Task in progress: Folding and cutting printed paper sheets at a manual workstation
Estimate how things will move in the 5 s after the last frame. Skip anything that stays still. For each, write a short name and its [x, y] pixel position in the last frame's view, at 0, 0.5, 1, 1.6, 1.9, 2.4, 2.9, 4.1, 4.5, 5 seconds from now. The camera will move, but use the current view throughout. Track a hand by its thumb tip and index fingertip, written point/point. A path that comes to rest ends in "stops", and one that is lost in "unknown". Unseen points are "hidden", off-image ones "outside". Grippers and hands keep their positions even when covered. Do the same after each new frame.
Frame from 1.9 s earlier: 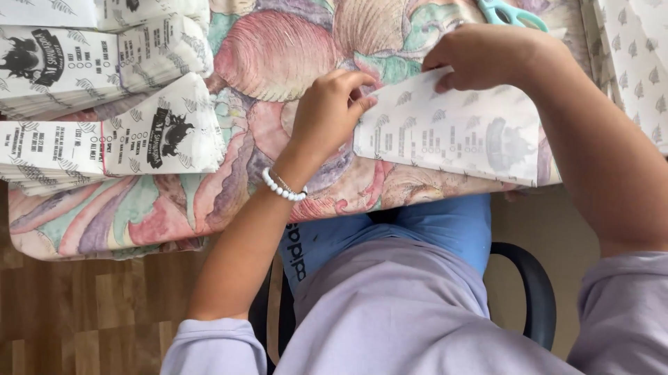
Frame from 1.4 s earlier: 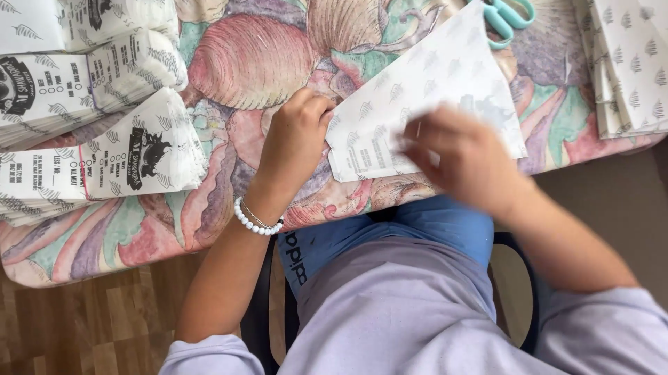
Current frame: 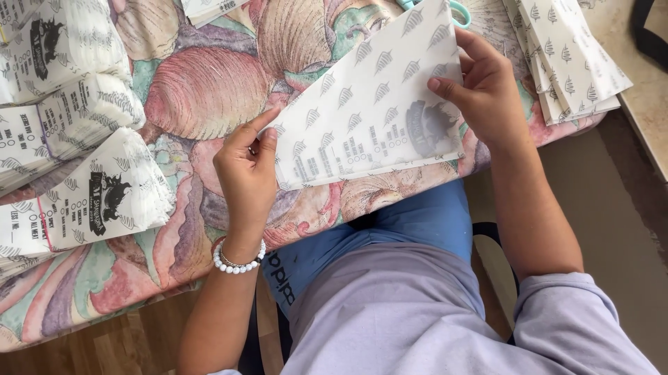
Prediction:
fern-printed folded paper sheets: [376, 109] [365, 113] [369, 117] [375, 115] [375, 125] [388, 118] [381, 110] [376, 116] [378, 108] [368, 116]
left hand: [272, 131]/[273, 109] [261, 128]/[270, 105] [272, 133]/[274, 111] [275, 142]/[278, 132] [277, 138]/[280, 138] [275, 142]/[278, 137] [273, 142]/[276, 126] [275, 152]/[279, 138] stops
right hand: [428, 83]/[435, 31] [419, 84]/[422, 37] [412, 85]/[419, 37] [416, 77]/[434, 28] [346, 193]/[340, 189] [424, 89]/[444, 36] [420, 97]/[429, 56] [413, 97]/[422, 55] [417, 98]/[426, 53] [408, 93]/[448, 39]

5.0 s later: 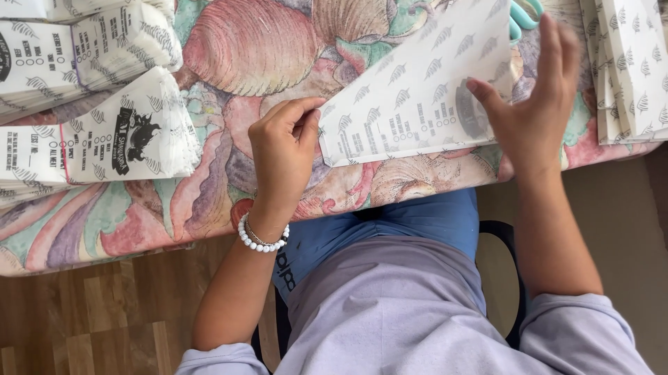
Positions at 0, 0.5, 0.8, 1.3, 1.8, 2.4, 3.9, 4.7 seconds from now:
fern-printed folded paper sheets: [423, 96] [439, 107] [440, 115] [438, 115] [431, 118] [426, 115] [434, 121] [440, 120]
left hand: [314, 113]/[322, 99] [331, 151]/[344, 144] [347, 169]/[350, 163] [343, 167]/[353, 165] [344, 167]/[351, 165] [358, 166]/[363, 169] [349, 167]/[363, 154] [347, 169]/[367, 151]
right hand: [468, 80]/[530, 26] [366, 181]/[367, 170] [366, 183]/[367, 169] [379, 165]/[374, 164] [397, 158]/[390, 160] [424, 150]/[415, 152] [463, 153]/[427, 148] [398, 162]/[387, 162]

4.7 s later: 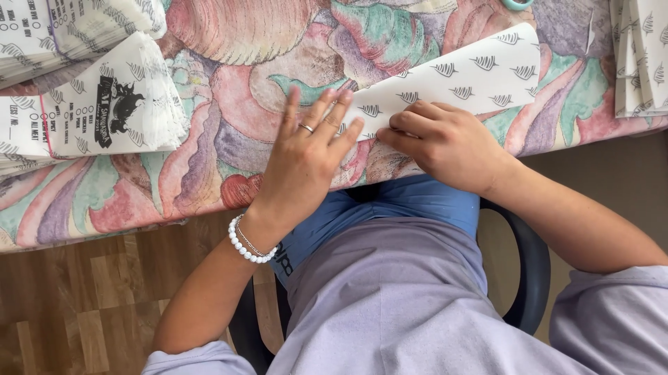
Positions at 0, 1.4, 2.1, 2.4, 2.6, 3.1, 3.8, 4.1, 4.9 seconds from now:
fern-printed folded paper sheets: [440, 85] [438, 84] [435, 76] [435, 75] [435, 77] [434, 80] [434, 73] stops
left hand: [341, 141]/[361, 121] [349, 128]/[353, 127] [361, 126]/[361, 123] [362, 126]/[359, 124] [353, 126]/[355, 127] [344, 125]/[355, 122] [370, 120]/[365, 119] [371, 118]/[363, 117] [351, 121]/[361, 114]
right hand: [395, 133]/[383, 133] [458, 110]/[449, 111] [410, 117]/[400, 117] [425, 111]/[410, 115] [457, 109]/[440, 110] [454, 111]/[445, 109] [423, 116]/[420, 111] [429, 110]/[419, 109] [451, 109]/[436, 107]

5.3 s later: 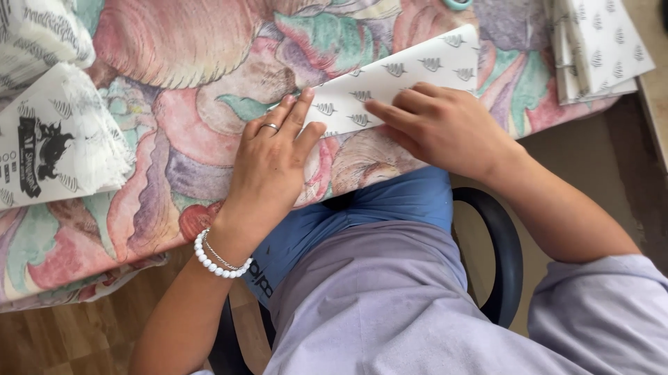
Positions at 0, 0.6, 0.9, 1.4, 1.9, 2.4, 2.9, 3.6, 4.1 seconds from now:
fern-printed folded paper sheets: [384, 87] [391, 90] [395, 86] [385, 89] [383, 85] [384, 82] [379, 83] [380, 85] [377, 100]
left hand: [312, 138]/[319, 128] [307, 141]/[319, 127] [306, 141]/[326, 123] [288, 147]/[344, 127] [291, 147]/[345, 124] [328, 129]/[340, 125] [329, 131]/[338, 116] [330, 138]/[357, 107] [337, 111]/[328, 107]
right hand: [378, 131]/[366, 106] [332, 108]/[321, 90] [339, 100]/[330, 87] [441, 39]/[435, 37] [427, 112]/[417, 110] [430, 114]/[426, 111] [395, 119]/[376, 67] [453, 104]/[424, 107] [360, 99]/[367, 65]

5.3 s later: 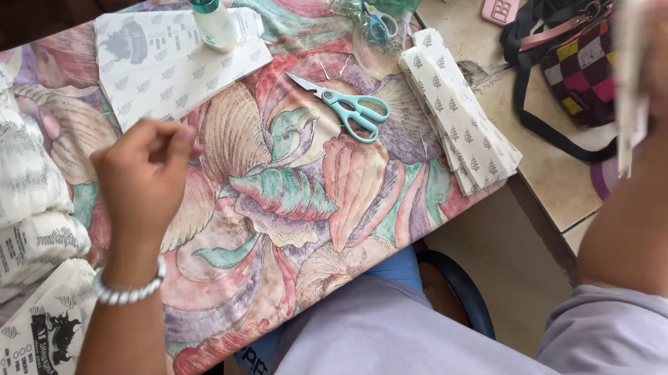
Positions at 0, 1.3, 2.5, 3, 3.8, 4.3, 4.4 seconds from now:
fern-printed folded paper sheets: [629, 83] [467, 106] stops
bunch of white logo-printed sheets: [172, 65] [129, 76] [120, 77] [120, 89] [133, 112] [73, 139] [35, 164]
glue bottle with green cap: [214, 23] [214, 23] [214, 23] [214, 23] [168, 47] [192, 7] [201, 30]
left hand: [188, 126]/[189, 136] [163, 117]/[147, 105] [153, 105]/[152, 106] [136, 89]/[112, 99] [42, 86]/[88, 120] [58, 136]/[36, 120] [48, 157]/[24, 143]
right hand: [614, 17]/[600, 33] [178, 67]/[183, 71] [170, 79]/[152, 35] [166, 91]/[149, 57] [152, 86]/[161, 62] [194, 26]/outside [195, 33]/outside

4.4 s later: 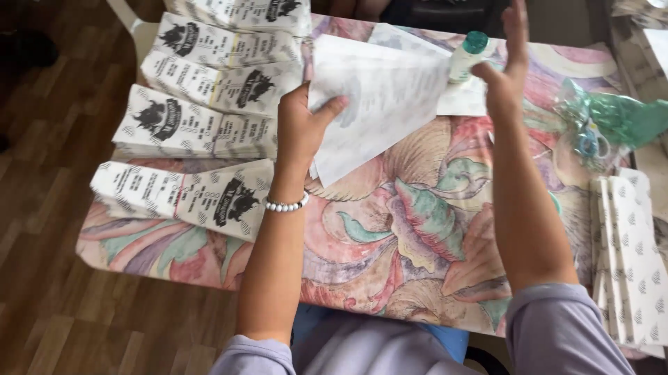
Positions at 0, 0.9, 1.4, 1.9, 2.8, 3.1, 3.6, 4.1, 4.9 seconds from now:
bunch of white logo-printed sheets: [371, 102] [395, 205] [428, 200] [447, 211] [431, 238] [438, 227] [447, 231] [453, 231] [449, 239]
left hand: [349, 98]/[341, 81] [375, 173]/[371, 160] [384, 182]/[383, 180] [382, 191]/[384, 194] [391, 223]/[395, 203] [396, 220]/[403, 200] [385, 213]/[391, 205] [395, 213]/[398, 208] [384, 225]/[385, 209]
right hand: [475, 74]/[513, 2] [445, 217]/[438, 173] [505, 233]/[521, 225] [510, 247]/[531, 239] [513, 261]/[539, 245] [503, 262]/[522, 253] [515, 264]/[554, 250] [504, 264]/[540, 249] [497, 265]/[524, 251]

